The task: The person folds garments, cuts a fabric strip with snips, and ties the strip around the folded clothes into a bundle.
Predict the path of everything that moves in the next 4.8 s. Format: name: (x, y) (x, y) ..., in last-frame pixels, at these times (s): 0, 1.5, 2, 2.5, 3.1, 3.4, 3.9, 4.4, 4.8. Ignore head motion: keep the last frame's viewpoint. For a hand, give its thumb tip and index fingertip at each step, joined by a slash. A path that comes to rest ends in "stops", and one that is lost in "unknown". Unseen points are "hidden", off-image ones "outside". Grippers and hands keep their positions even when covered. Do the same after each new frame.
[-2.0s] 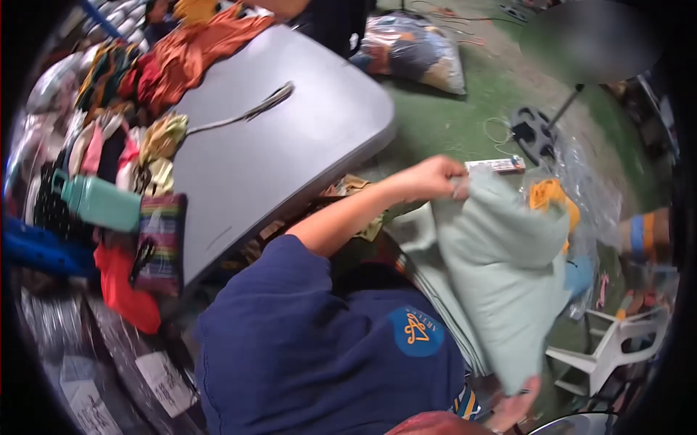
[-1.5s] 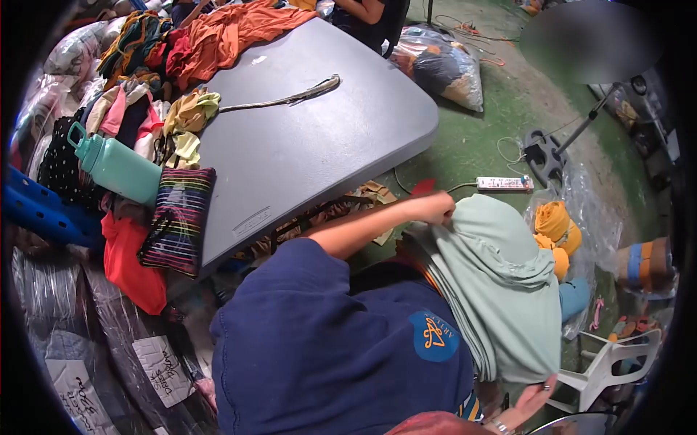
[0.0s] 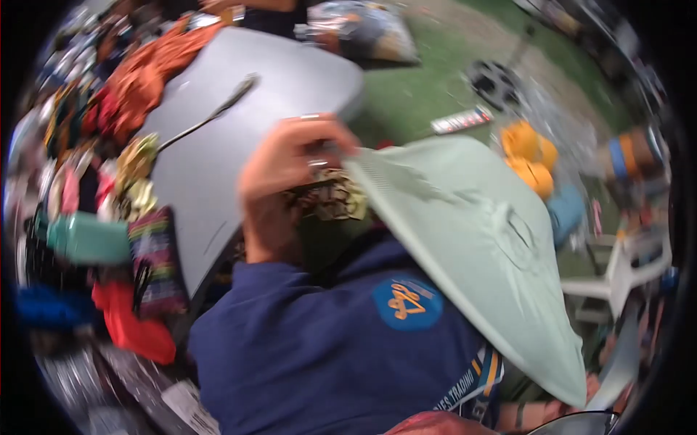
pale green garment: (490, 245) (485, 208) (480, 206) (482, 200) (513, 173) (535, 150) (495, 215) (517, 190) (507, 178)
left hand: (330, 165)/(349, 151) (459, 137)/(458, 135) (469, 140)/(460, 138) (500, 141)/(496, 135) (495, 71)/(509, 62) (468, 74)/(483, 63) (414, 157)/(423, 153) (444, 110)/(457, 107) (412, 141)/(424, 138)
right hand: (577, 405)/(583, 391) (560, 239)/(556, 234) (559, 233)/(550, 230) (531, 173)/(539, 149) (612, 229)/(613, 212) (612, 266)/(620, 245) (548, 309)/(553, 298) (589, 272)/(593, 260) (578, 301)/(583, 291)

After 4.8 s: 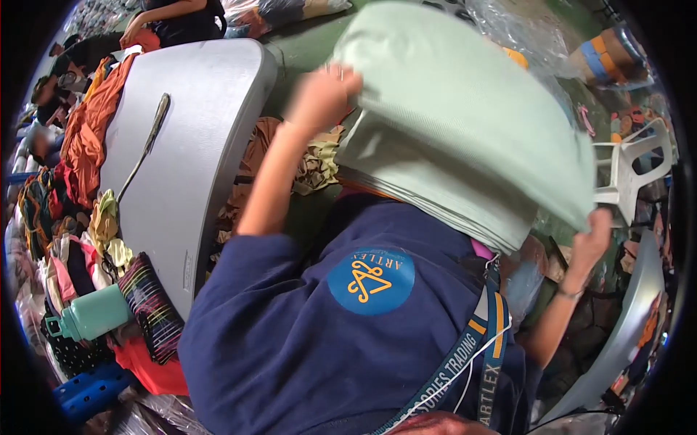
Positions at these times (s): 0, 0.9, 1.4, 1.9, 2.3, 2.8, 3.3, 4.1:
pale green garment: (468, 103) (438, 143) (420, 152) (432, 155) (428, 132) (416, 142) (422, 138) (430, 132)
left hand: (343, 94)/(354, 87) (367, 118)/(378, 133) (347, 143)/(346, 126) (357, 112)/(354, 104) (388, 86)/(387, 76) (361, 94)/(359, 83) (376, 84)/(379, 69) (387, 79)/(391, 73)
right hand: (588, 228)/(592, 218) (468, 89)/(475, 86) (470, 116)/(482, 115) (475, 102)/(482, 103) (466, 83)/(469, 73) (403, 84)/(399, 68) (390, 113)/(382, 109) (393, 115)/(381, 108)

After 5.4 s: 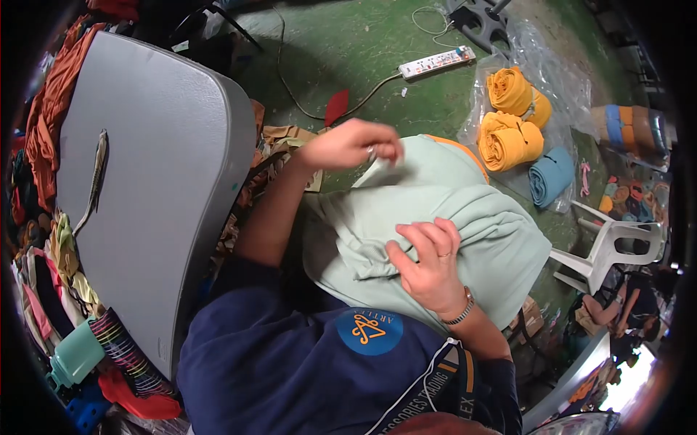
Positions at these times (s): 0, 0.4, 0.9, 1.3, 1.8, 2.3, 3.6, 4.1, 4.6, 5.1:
pale green garment: (436, 239) (436, 239) (448, 247) (412, 281) (420, 242) (430, 241) (483, 326) (451, 363) (459, 368) (444, 335)
folded yellow garments: (457, 150) (457, 150) (457, 150) (457, 150) hidden hidden (483, 229) (498, 269) (489, 269) (482, 257)
left hand: (386, 166)/(399, 158) (389, 145)/(391, 134) (358, 272)/(367, 261) (384, 145)/(405, 169) (367, 150)/(372, 150) (362, 174)/(364, 170) (550, 324)/(552, 291) (518, 319)/(532, 290) (508, 311)/(530, 300) (432, 235)/(449, 214)
right hand: (404, 255)/(399, 247) (393, 266)/(391, 264) (390, 279)/(385, 275) (420, 238)/(401, 221) (437, 109)/(440, 96) (505, 202)/(519, 182) (531, 284)/(515, 262) (505, 355)/(529, 343) (501, 370)/(513, 358) (513, 287)/(539, 275)

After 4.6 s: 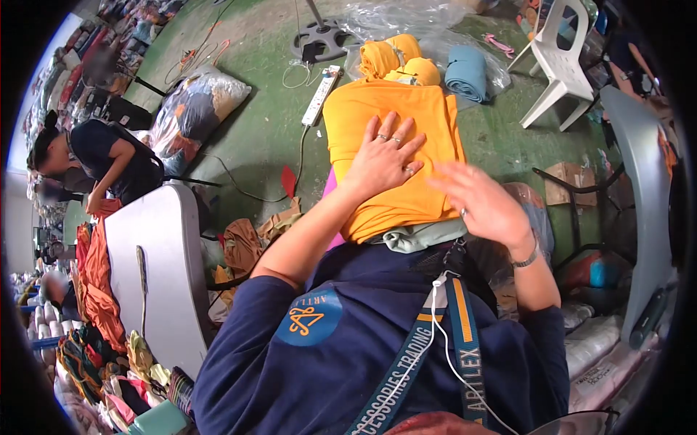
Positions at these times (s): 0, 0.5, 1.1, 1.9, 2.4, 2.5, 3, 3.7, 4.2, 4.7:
pale green garment: (423, 235) (422, 236) (399, 236) (424, 235) (438, 239) (430, 240) (396, 246) (363, 243) (338, 241) (348, 248)
folded yellow garments: (392, 158) (396, 159) (386, 156) (399, 161) (402, 157) (388, 160) (384, 158) (347, 166) (355, 167) (356, 166)
left hand: (414, 158)/(420, 132) (342, 181)/(334, 159) (390, 183)/(387, 164) (425, 120)/(425, 113) (438, 142)/(440, 139) (389, 146)/(391, 134) (339, 135)/(347, 132) (401, 233)/(414, 214) (158, 187)/(154, 184) (130, 357)/(128, 362)
right hand: (458, 195)/(428, 169) (399, 142)/(403, 114) (387, 135)/(385, 109) (409, 164)/(393, 160) (424, 99)/(420, 78) (400, 115)/(401, 87) (425, 133)/(414, 140) (347, 31)/(336, 10) (343, 94)/(346, 90) (373, 60)/(370, 53)

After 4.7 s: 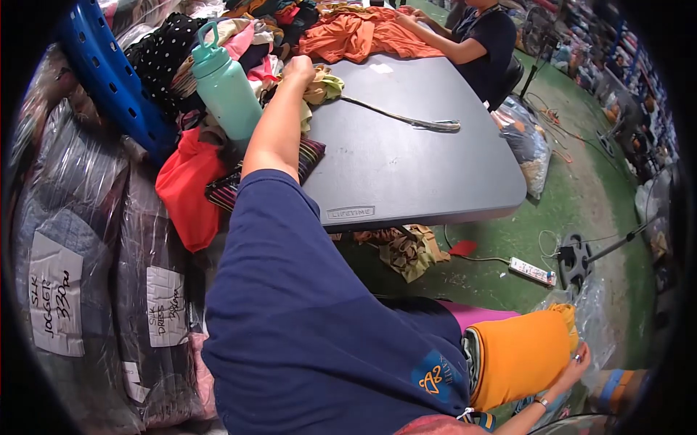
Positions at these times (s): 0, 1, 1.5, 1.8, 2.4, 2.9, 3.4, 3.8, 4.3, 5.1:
tan fabric strip: hidden hidden (588, 328) (589, 351) (519, 301) (517, 296) (523, 303) (562, 330) (574, 345) (501, 324)

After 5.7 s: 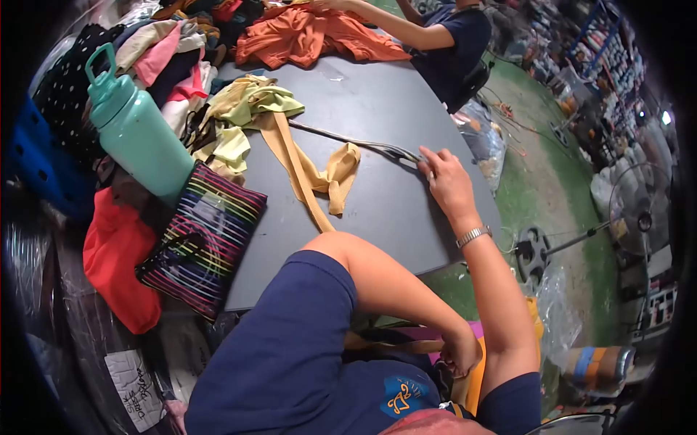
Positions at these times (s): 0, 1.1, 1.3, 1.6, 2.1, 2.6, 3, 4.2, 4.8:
tan fabric strip: (408, 346) (513, 342) (514, 334) (513, 342) (512, 348) (499, 355) (493, 363) (499, 363) (478, 366)
green-handled snips: (408, 159) (520, 382) (485, 365) (484, 369) (487, 376) (486, 382) (485, 381) (482, 380) (473, 378)
left hand: (452, 375)/(446, 376) (519, 332)/(515, 341) (522, 332)/(521, 339) (519, 340)/(515, 348) (518, 345)/(514, 352) (502, 361)/(498, 358) (501, 369)/(490, 371) (500, 372)/(499, 364) (472, 371)/(471, 369)
right hand: (424, 167)/(426, 151) (536, 377)/(538, 365) (508, 374)/(497, 362) (506, 377)/(492, 367) (509, 383)/(496, 374) (503, 379)/(489, 371) (501, 378)/(485, 380) (506, 380)/(487, 386) (496, 376)/(476, 397)

